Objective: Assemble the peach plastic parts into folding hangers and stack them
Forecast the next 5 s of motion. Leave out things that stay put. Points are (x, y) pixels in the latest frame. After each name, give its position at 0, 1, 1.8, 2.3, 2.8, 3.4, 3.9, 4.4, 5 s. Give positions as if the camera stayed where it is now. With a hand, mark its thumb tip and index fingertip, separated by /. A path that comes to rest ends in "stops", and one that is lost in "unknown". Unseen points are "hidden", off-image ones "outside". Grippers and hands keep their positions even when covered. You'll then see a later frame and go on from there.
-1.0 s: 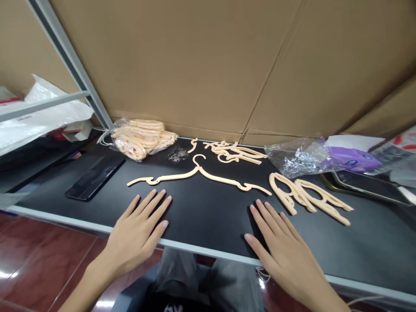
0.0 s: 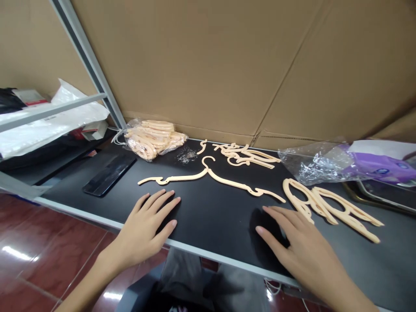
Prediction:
peach folding hanger: (208, 172) (204, 154) (210, 159) (216, 165) (227, 157) (218, 166) (220, 170) (221, 167) (215, 190)
left hand: (172, 219)/(180, 199) (188, 166)/(187, 168) (191, 168)/(191, 170) (193, 171)/(196, 168) (172, 145)/(175, 156) (198, 173)/(201, 173) (198, 179)/(200, 175) (191, 168)/(196, 159) (202, 170)/(206, 174)
right hand: (261, 226)/(263, 209) (256, 173)/(260, 187) (252, 173)/(250, 166) (230, 192)/(228, 190) (241, 185)/(239, 182) (240, 185)/(238, 182) (243, 185)/(241, 185) (247, 184)/(242, 180) (242, 188)/(243, 180)

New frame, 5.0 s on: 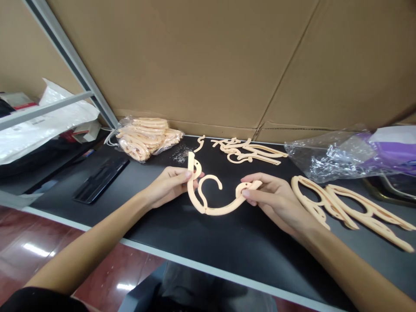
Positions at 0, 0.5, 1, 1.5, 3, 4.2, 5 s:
peach folding hanger: (211, 196) (218, 210) (217, 209) (218, 235) (235, 203) (276, 198) (276, 198)
peach plastic hook: (238, 159) (238, 159) (238, 159) (238, 159) (238, 159) (238, 159) (223, 163)
long peach hanger arm: hidden hidden hidden hidden hidden (256, 158) (242, 183)
left hand: (194, 174)/(200, 177) (213, 196)/(203, 209) (213, 195)/(205, 209) (219, 215)/(206, 225) (205, 194)/(208, 188) (196, 160)/(197, 151) (197, 163)/(200, 158)
right hand: (242, 194)/(243, 183) (232, 200)/(230, 191) (234, 197)/(228, 192) (224, 211)/(213, 192) (243, 224)/(229, 203) (264, 163)/(259, 163) (243, 160)/(239, 162)

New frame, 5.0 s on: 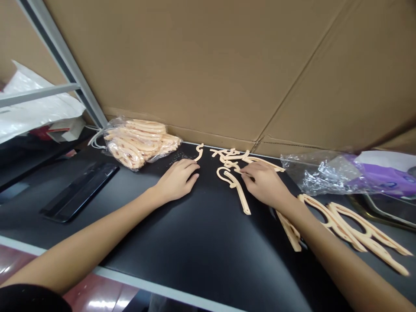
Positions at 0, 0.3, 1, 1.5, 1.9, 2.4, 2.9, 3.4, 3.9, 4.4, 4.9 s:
peach plastic hook: hidden (225, 158) (218, 175) (220, 173) (220, 173) (215, 176) (232, 165) (257, 187) (226, 187) (216, 179) (216, 175)
peach plastic hook: (225, 176) (223, 178) (212, 200) (221, 206) stops
long peach hanger arm: (242, 197) (242, 196) (226, 199) (239, 204) (245, 208) (245, 208) (245, 208) (245, 208) (245, 208) (242, 202) (249, 204)
small notched peach hanger tip: (229, 162) (229, 162) (213, 183) (207, 186) (189, 181) stops
small notched peach hanger tip: (237, 171) (240, 182) (225, 188) (234, 191) stops
left hand: (197, 175)/(200, 169) (197, 175)/(200, 169) (200, 179)/(207, 175) (196, 178)/(199, 183) (191, 176)/(200, 183) (206, 187)/(213, 182) (205, 185)/(206, 185) (202, 179)/(204, 182) (223, 202)/(221, 203) (218, 194)/(213, 187) (221, 191)/(217, 190)
right hand: (244, 174)/(239, 175) (237, 158)/(231, 158) (232, 191)/(223, 179) (250, 200)/(241, 196) (238, 187)/(231, 184) (216, 180)/(215, 188) (245, 161)/(242, 165) (267, 180)/(263, 187) (249, 196)/(243, 197) (245, 201)/(242, 205) (247, 200)/(235, 194)

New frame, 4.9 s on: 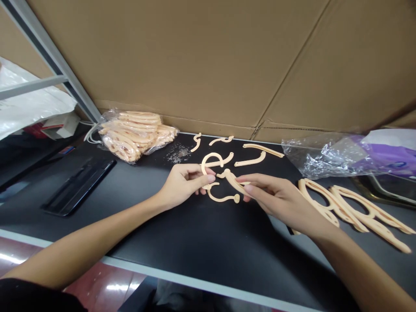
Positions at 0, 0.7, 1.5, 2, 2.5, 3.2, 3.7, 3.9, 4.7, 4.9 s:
peach plastic hook: (211, 163) (208, 164) (217, 176) (225, 191) (229, 197) (226, 203) (219, 191) (220, 192) (214, 190) (213, 191)
long peach hanger arm: (245, 190) (237, 198) (237, 204) (233, 207) (238, 209) (241, 211) (244, 213) (236, 207) (262, 230) (257, 234)
left hand: (217, 179)/(215, 178) (218, 185)/(218, 179) (222, 199)/(221, 202) (220, 206)/(222, 212) (223, 208)/(231, 212) (221, 208)/(227, 210) (220, 204)/(225, 205) (221, 205)/(228, 205) (220, 209)/(225, 205) (222, 210)/(226, 207)
right hand: (245, 186)/(233, 182) (236, 201)/(229, 198) (237, 206)/(223, 203) (244, 214)/(236, 216) (244, 210)/(231, 214) (239, 212)/(227, 216) (234, 202)/(232, 217) (233, 209)/(227, 219) (227, 208)/(234, 227) (228, 210)/(238, 231)

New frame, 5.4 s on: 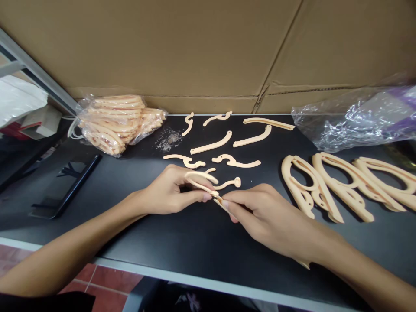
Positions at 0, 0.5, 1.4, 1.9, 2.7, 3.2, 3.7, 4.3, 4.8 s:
peach plastic hook: (201, 180) (204, 199) (208, 220) (210, 227) (210, 200) (199, 161) (178, 131) (159, 126) (207, 162)
long peach hanger arm: (257, 230) (260, 233) (265, 244) (265, 244) (268, 241) (258, 219) (210, 187) (139, 169) (164, 184)
left hand: (211, 199)/(217, 195) (208, 205)/(218, 207) (206, 220)/(216, 227) (205, 218)/(218, 228) (213, 218)/(219, 218) (213, 197)/(213, 197) (188, 158)/(192, 164) (183, 154)/(167, 164) (210, 185)/(201, 188)
right hand: (227, 202)/(240, 224) (231, 212)/(239, 232) (233, 224)/(230, 238) (232, 223)/(229, 238) (229, 218)/(248, 240) (229, 185)/(223, 199) (224, 193)/(214, 187) (249, 160)/(242, 160) (247, 150)/(238, 150)

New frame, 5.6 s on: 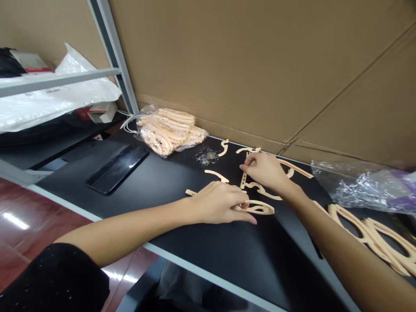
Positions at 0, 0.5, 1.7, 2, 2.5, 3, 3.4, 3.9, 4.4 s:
peach plastic hook: (259, 207) (255, 200) (260, 171) (258, 171) (253, 191) (253, 194) (255, 195) (259, 202) (262, 200)
long peach hanger arm: (211, 198) (210, 196) (233, 187) (234, 186) (232, 194) (236, 197) (236, 196) (241, 200) (235, 198)
long peach hanger arm: (246, 171) (273, 178) (288, 230) (288, 235) (275, 223) (267, 222) (266, 223) (271, 228) (271, 229)
left hand: (258, 224)/(240, 211) (255, 220)/(237, 211) (254, 197)/(254, 193) (254, 198)/(254, 196) (252, 207)/(253, 205) (251, 207)/(258, 212) (251, 208)/(260, 214) (254, 214)/(271, 220) (253, 211)/(261, 216)
right hand: (242, 166)/(244, 168) (266, 170)/(268, 157) (266, 203)/(252, 202) (263, 205)/(260, 221) (265, 210)/(269, 231) (264, 217)/(272, 235) (263, 218)/(275, 236) (263, 220)/(280, 241) (266, 215)/(279, 239)

